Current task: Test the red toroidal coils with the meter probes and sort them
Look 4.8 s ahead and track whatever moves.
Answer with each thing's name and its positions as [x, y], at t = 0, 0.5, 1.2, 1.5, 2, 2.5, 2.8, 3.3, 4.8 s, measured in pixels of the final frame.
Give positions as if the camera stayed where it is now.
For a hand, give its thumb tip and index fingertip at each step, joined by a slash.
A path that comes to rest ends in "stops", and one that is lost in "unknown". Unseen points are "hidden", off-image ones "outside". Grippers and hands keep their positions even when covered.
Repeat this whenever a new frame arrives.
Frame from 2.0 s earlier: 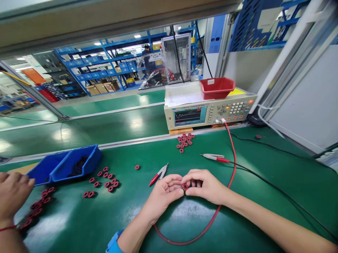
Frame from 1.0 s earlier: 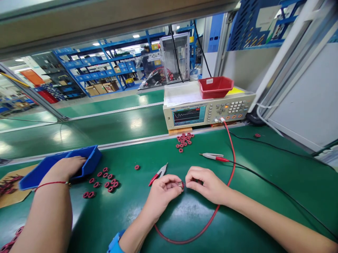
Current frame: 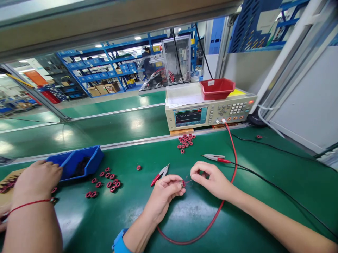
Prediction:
red toroidal coil: [183, 183] [188, 187] [185, 183] [184, 183] [184, 180] [183, 180] [186, 183] [185, 181] [198, 170]
clip probe with red cable: [162, 174] [162, 174] [162, 174] [162, 174] [162, 174] [162, 174] [162, 174] [162, 174] [188, 176]
left hand: [184, 185]/[182, 180] [188, 187]/[188, 183] [185, 183]/[185, 179] [185, 182]/[184, 178] [185, 181]/[183, 177] [183, 180]/[182, 177] [187, 183]/[186, 179] [185, 182]/[183, 176] [190, 181]/[191, 174]
right hand: [191, 176]/[193, 180] [189, 183]/[189, 185] [190, 173]/[194, 179] [195, 177]/[193, 175] [188, 179]/[190, 184] [191, 177]/[189, 176] [190, 180]/[188, 184] [195, 177]/[193, 177] [219, 161]/[217, 157]

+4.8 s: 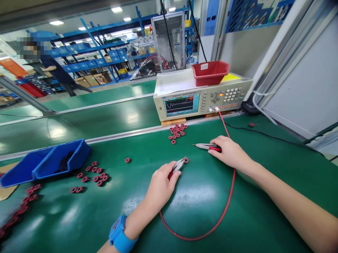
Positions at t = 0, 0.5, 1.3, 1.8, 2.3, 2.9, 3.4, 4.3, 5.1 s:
clip probe with black cable: [208, 147] [209, 146] [200, 163] [201, 161] [209, 158] [205, 160] [206, 160] [199, 154] [197, 155]
right hand: [210, 150]/[209, 146] [210, 149]/[205, 144] [202, 164]/[195, 162] [201, 162]/[195, 161] [207, 159]/[203, 159] [206, 162]/[200, 161] [206, 163]/[200, 162] [199, 156]/[194, 153] [196, 157]/[191, 154]

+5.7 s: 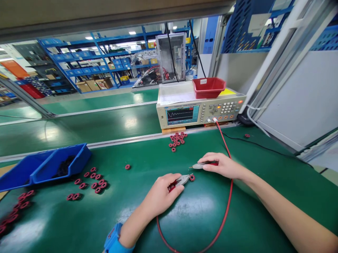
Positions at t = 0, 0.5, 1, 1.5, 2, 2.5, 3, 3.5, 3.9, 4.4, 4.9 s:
clip probe with red cable: [181, 181] [181, 181] [181, 180] [181, 181] [177, 177] [177, 177] [178, 177] [178, 177] [177, 176] [175, 177] [155, 173]
left hand: [183, 186]/[188, 181] [184, 187]/[187, 181] [184, 186]/[187, 180] [184, 186]/[187, 180] [181, 181]/[182, 178] [181, 181]/[183, 179] [181, 181]/[182, 178] [181, 181]/[183, 179] [181, 180]/[183, 181] [179, 180]/[180, 178] [157, 176]/[156, 171]

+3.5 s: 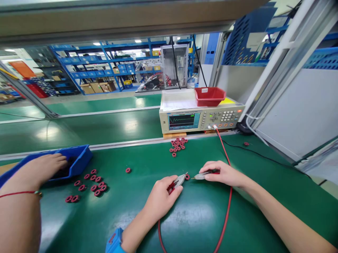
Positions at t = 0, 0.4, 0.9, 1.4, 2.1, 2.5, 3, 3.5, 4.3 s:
red toroidal coil: [174, 155] [174, 155] [174, 155] [174, 155] [192, 164] [189, 181] stops
clip probe with red cable: [178, 182] [178, 182] [176, 182] [155, 178] [177, 170] [175, 183] [174, 187] [178, 185] [178, 186]
clip probe with black cable: [205, 175] [200, 176] [201, 176] [198, 170] [202, 161] [204, 171] [206, 180] [208, 180] [204, 175]
left hand: [181, 186]/[183, 184] [181, 186]/[183, 186] [179, 186]/[180, 183] [157, 180]/[157, 176] [178, 173]/[179, 169] [179, 187]/[178, 181] [179, 192]/[179, 186] [180, 191]/[182, 186] [181, 192]/[183, 188]
right hand: [205, 177]/[200, 175] [200, 179]/[195, 176] [200, 179]/[196, 176] [199, 170]/[195, 169] [202, 162]/[199, 161] [203, 171]/[202, 172] [204, 182]/[203, 183] [206, 181]/[204, 182] [204, 176]/[201, 176]

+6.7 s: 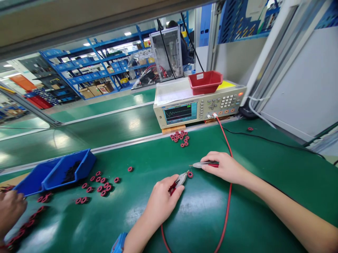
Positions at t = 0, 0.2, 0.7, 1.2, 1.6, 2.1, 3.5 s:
clip probe with red cable: [180, 181] [180, 181] [180, 181] [179, 181] [180, 181] [180, 180] [139, 163]
clip probe with black cable: [204, 164] [204, 164] [202, 166] [203, 163] [204, 175] [204, 173] [205, 155]
left hand: [182, 186]/[185, 180] [182, 186]/[184, 181] [182, 186]/[185, 182] [183, 185]/[184, 182] [183, 185]/[185, 182] [182, 185]/[184, 182] [142, 163]/[142, 166]
right hand: [201, 166]/[200, 166] [201, 165]/[199, 166] [202, 168]/[197, 167] [203, 164]/[199, 163] [205, 177]/[201, 176] [203, 175]/[200, 175] [205, 155]/[203, 155]

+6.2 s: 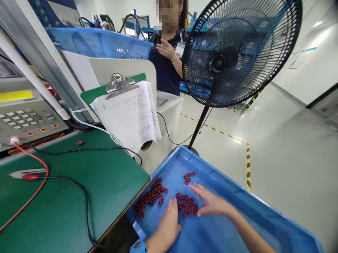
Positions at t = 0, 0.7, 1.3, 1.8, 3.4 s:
bunch of red toroidal coils: [186, 204] [186, 208] [190, 220] [187, 224] [150, 213]
left hand: [176, 231]/[174, 199] [179, 230]/[174, 197] [181, 241]/[187, 202] [179, 246]/[186, 206] [140, 213]/[149, 191]
right hand: [199, 212]/[189, 186] [182, 194]/[175, 196] [195, 243]/[191, 203] [192, 242]/[187, 206] unknown

